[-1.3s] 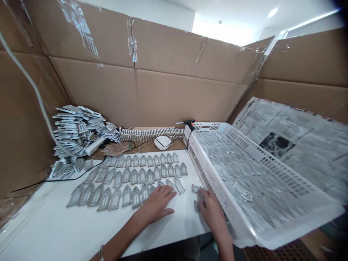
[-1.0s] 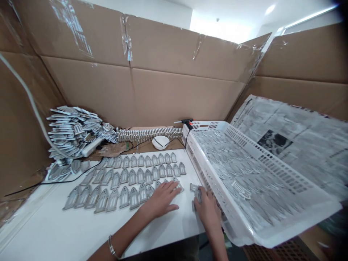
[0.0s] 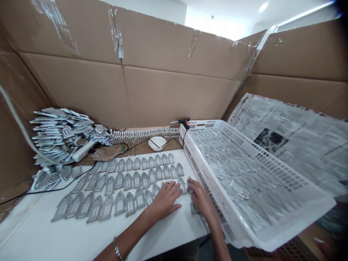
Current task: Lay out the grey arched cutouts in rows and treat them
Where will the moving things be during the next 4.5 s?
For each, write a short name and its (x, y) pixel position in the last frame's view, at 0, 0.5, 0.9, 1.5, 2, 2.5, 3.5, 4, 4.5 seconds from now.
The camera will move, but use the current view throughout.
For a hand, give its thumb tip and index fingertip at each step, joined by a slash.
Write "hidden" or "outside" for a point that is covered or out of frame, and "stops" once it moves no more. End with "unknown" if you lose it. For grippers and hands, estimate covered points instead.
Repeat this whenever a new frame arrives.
grey arched cutout: (194, 209) (192, 209) (155, 204) (178, 156) stops
grey arched cutout: hidden hidden (152, 201) (142, 184) (123, 179) (81, 165) hidden hidden hidden
stack of translucent white pieces: hidden hidden hidden hidden hidden (169, 127) (215, 137) stops
left hand: (182, 207)/(184, 192) (175, 207)/(177, 191) (154, 199)/(157, 196) (147, 184)/(147, 179) (127, 178)/(128, 174) (85, 158)/(88, 157) (158, 148)/(159, 149) (159, 145)/(161, 144) (162, 145)/(163, 142)
right hand: (197, 194)/(187, 191) (201, 217)/(189, 206) (164, 206)/(150, 199) (177, 156)/(177, 151) (179, 156)/(176, 155) (166, 138)/(170, 123) (218, 132)/(231, 123) (222, 130)/(234, 123) (219, 132)/(229, 122)

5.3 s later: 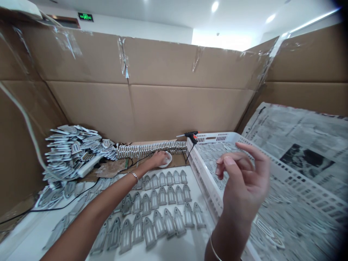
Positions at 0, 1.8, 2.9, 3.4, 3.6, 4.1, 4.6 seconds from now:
stack of translucent white pieces: (221, 166) (197, 152) hidden hidden (194, 152) stops
left hand: (166, 163)/(168, 159) (167, 148)/(165, 152) (172, 149)/(174, 148) unknown
right hand: (227, 158)/(239, 147) (198, 150)/(196, 146) unknown

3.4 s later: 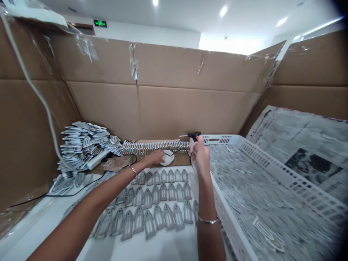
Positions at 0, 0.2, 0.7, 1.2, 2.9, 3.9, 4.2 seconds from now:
stack of translucent white pieces: hidden (195, 150) (196, 149) (195, 150) (182, 148) (166, 156) (166, 157)

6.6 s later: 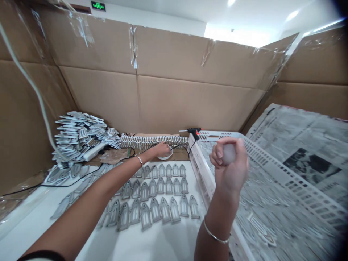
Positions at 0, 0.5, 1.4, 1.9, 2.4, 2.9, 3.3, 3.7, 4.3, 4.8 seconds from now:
stack of translucent white pieces: (229, 153) (224, 151) (208, 147) (208, 146) (208, 146) (190, 145) (174, 145) (171, 150) (147, 157) (114, 188)
left hand: (167, 153)/(168, 155) (168, 149)/(167, 151) (168, 153)/(168, 151) (160, 156)/(166, 155) (169, 153)/(169, 151) (167, 140)/(165, 139) (174, 147)/(177, 145) (172, 149)/(173, 148) (149, 159)/(146, 152) (113, 181)/(113, 180)
right hand: (240, 138)/(220, 143) (234, 136)/(216, 143) (214, 133)/(203, 144) (214, 132)/(203, 144) (214, 132)/(203, 143) (192, 133)/(188, 141) (176, 139)/(170, 141) (172, 140)/(168, 143) (148, 146)/(145, 154) (106, 181)/(105, 180)

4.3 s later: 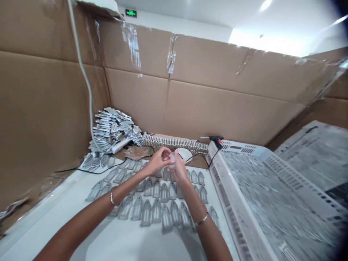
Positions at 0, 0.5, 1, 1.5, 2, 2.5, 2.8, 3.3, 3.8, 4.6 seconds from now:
stack of translucent white pieces: (172, 159) (142, 184) (135, 183) (147, 192) (156, 198) (157, 199) (158, 200) (157, 200) (157, 199) (157, 194)
left hand: (173, 162)/(171, 154) (142, 177)/(140, 176) (130, 171)/(130, 175) (124, 162)/(124, 165) (121, 161)/(121, 164) (116, 160)/(119, 161) (124, 158)/(124, 161) (125, 160)/(127, 161) (126, 161)/(126, 162) (135, 168)/(134, 172)
right hand: (176, 149)/(170, 156) (137, 176)/(134, 175) (131, 175)/(130, 173) (142, 182)/(141, 183) (153, 189)/(151, 188) (153, 190)/(152, 189) (154, 190)/(151, 189) (154, 190)/(152, 190) (154, 189)/(153, 189) (154, 184)/(154, 185)

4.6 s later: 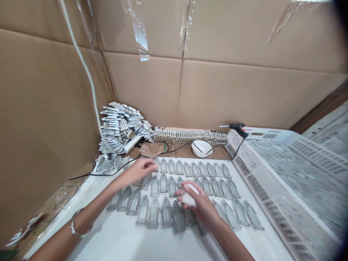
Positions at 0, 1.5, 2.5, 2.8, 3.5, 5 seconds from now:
stack of translucent white pieces: (189, 196) (176, 190) (179, 193) (178, 194) (179, 194) (185, 189)
left hand: (158, 168)/(156, 172) (168, 187)/(170, 184) (169, 183)/(166, 184) (170, 179)/(168, 180) (147, 157)/(148, 159) (173, 176)/(172, 177)
right hand: (185, 184)/(182, 185) (172, 185)/(176, 181) (172, 186)/(173, 184) (170, 188)/(171, 189) (171, 188)/(172, 188) (178, 183)/(178, 184)

